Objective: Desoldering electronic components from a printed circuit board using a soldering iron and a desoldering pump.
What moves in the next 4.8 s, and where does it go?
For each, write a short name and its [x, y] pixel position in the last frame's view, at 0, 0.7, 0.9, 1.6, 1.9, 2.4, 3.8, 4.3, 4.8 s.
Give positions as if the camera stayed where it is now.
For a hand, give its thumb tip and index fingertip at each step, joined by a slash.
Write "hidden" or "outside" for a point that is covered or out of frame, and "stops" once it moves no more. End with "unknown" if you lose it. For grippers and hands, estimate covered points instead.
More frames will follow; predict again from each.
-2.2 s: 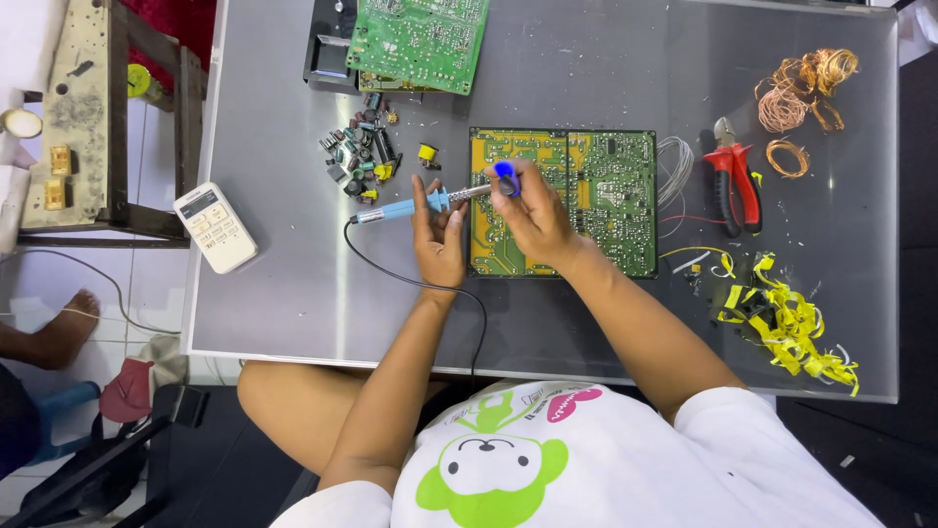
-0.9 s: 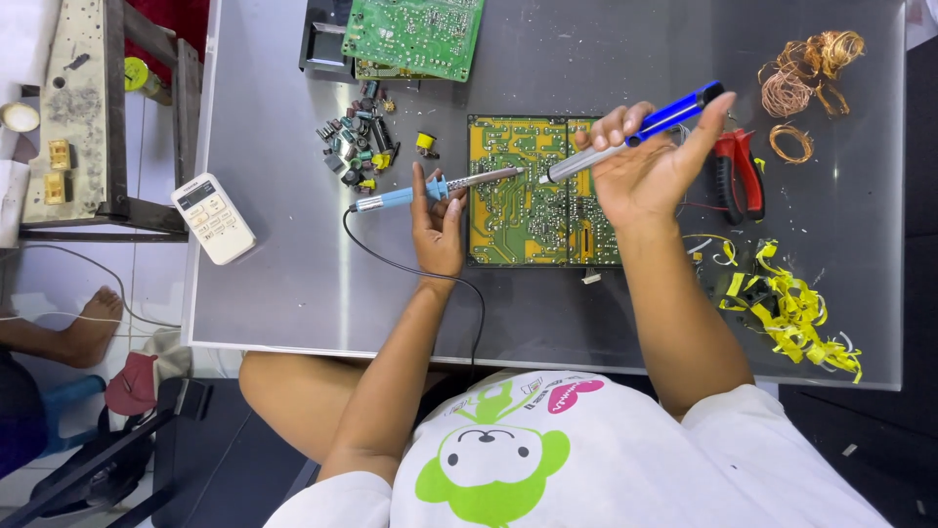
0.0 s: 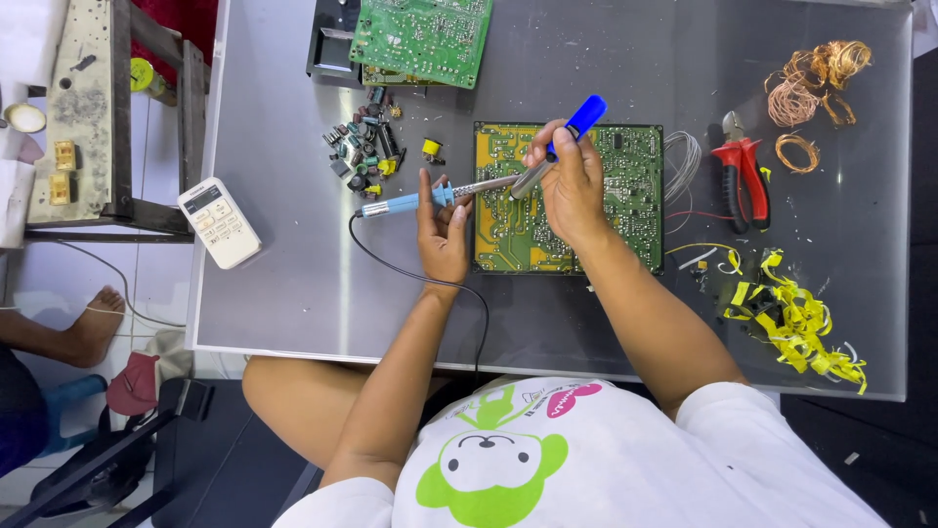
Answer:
blue and silver desoldering pump: [555, 150] [554, 147] [581, 150] [555, 154] [537, 160] [519, 160] [631, 146] [613, 152] [590, 151]
right hand: [559, 132]/[540, 139] [542, 142]/[534, 128] [579, 142]/[570, 129] [545, 149]/[535, 136] [522, 164]/[511, 147] [503, 171]/[499, 157] [660, 126]/[632, 112] [612, 142]/[605, 121] [593, 147]/[580, 119]

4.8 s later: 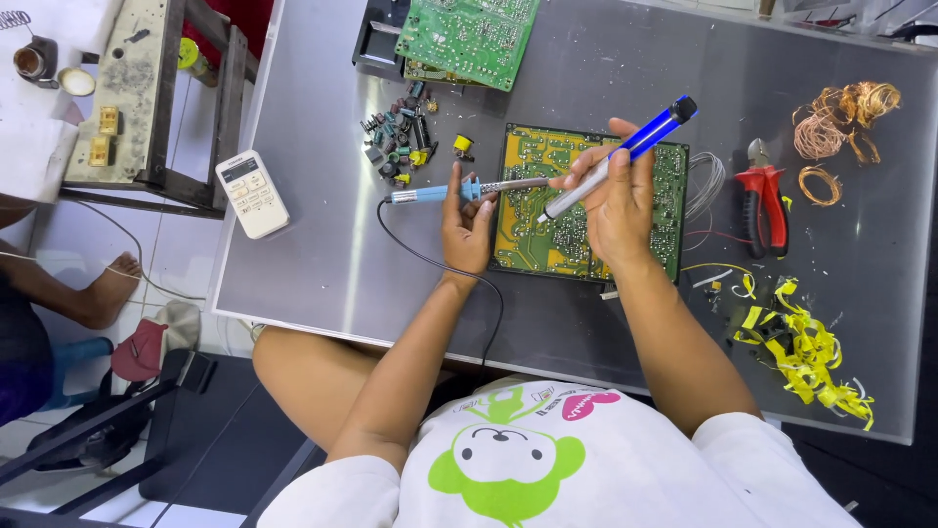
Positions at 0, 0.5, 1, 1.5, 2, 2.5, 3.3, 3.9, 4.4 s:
blue and silver desoldering pump: [620, 155] [595, 152] [578, 156] [556, 163] [573, 165] [645, 169] [585, 159] [562, 167] [560, 158]
right hand: [624, 152]/[613, 124] [590, 149]/[573, 132] [571, 156]/[553, 137] [544, 170]/[531, 152] [565, 165]/[546, 163] [650, 141]/[631, 179] [582, 148]/[561, 148] [562, 154]/[532, 158] [549, 162]/[534, 148]

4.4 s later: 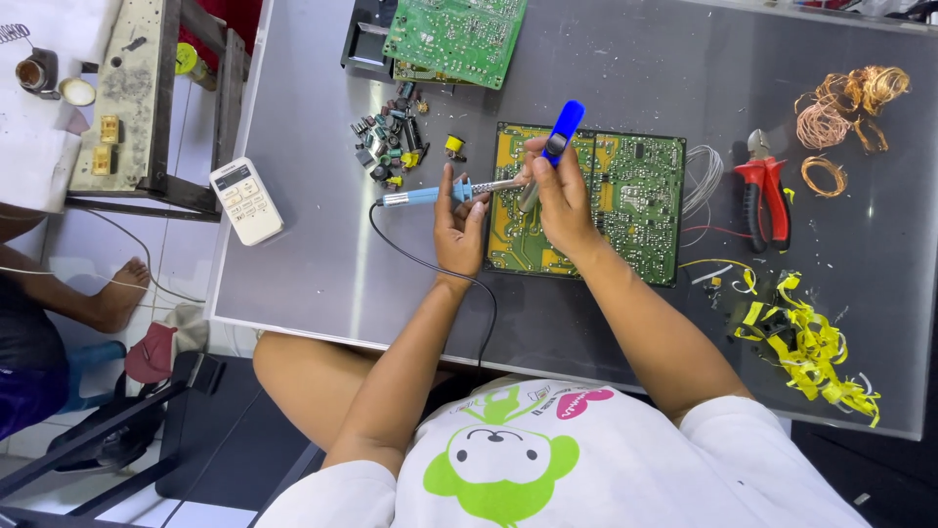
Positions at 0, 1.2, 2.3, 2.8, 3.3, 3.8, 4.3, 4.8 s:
blue and silver desoldering pump: [550, 157] [720, 191] [598, 177] [595, 179] [579, 183] [594, 176] [739, 201] [725, 200]
right hand: [539, 162]/[523, 147] [795, 175]/[712, 195] [604, 167]/[580, 178] [599, 169]/[576, 180] [573, 186]/[555, 185] [579, 178]/[568, 169] [844, 195]/[731, 204] [751, 184]/[724, 183]

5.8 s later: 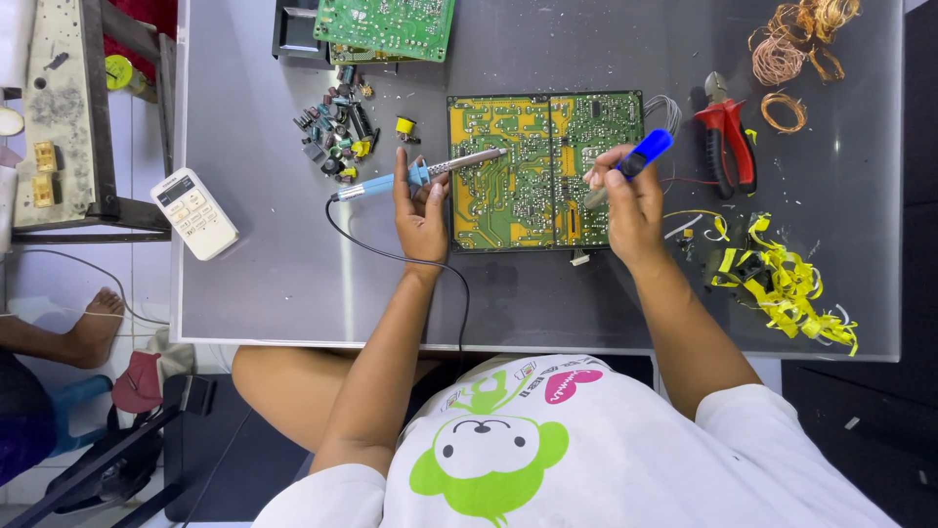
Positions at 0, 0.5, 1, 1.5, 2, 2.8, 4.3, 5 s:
blue and silver desoldering pump: [626, 169] [687, 159] [741, 167] [687, 175] [677, 180] [706, 183] [661, 167] [679, 156]
right hand: [612, 170]/[601, 161] [716, 143]/[689, 135] [814, 146]/[747, 159] [703, 160]/[680, 163] [690, 167]/[665, 170] [730, 167]/[714, 160] [681, 149]/[653, 152] [689, 142]/[680, 133]

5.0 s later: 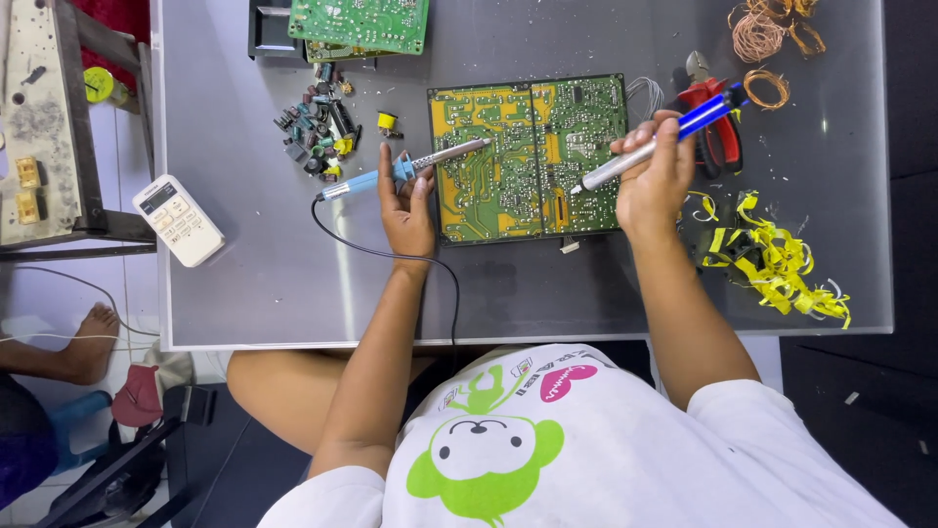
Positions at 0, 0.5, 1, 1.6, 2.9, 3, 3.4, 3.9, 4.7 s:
blue and silver desoldering pump: [663, 138] [700, 146] [664, 143] [643, 145] [644, 111] [643, 109] [640, 98] [616, 95] [550, 99]
right hand: [672, 124]/[662, 115] [797, 121]/[712, 140] [684, 122]/[664, 126] [644, 134]/[628, 132] [712, 74]/[631, 120] [706, 70]/[630, 118] [654, 78]/[632, 90] [628, 82]/[602, 88] [529, 114]/[529, 98]

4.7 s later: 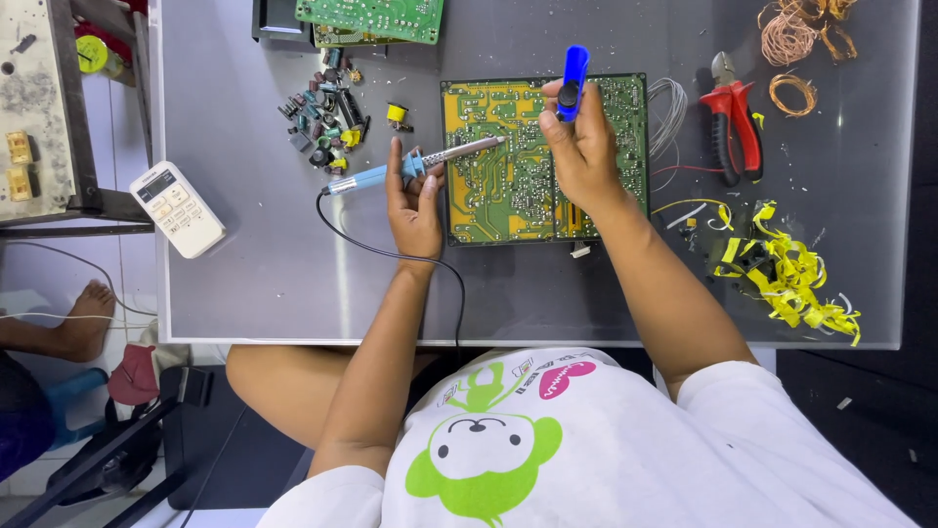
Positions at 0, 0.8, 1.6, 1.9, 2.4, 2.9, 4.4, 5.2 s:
blue and silver desoldering pump: [569, 100] [713, 103] [657, 92] [640, 87] [597, 95] [661, 97] [681, 101] [639, 93]
right hand: [546, 115]/[547, 97] [835, 87]/[704, 103] [675, 77]/[647, 88] [655, 73]/[626, 83] [583, 98]/[571, 97] [684, 74]/[659, 75] [702, 86]/[673, 94] [622, 93]/[618, 71]

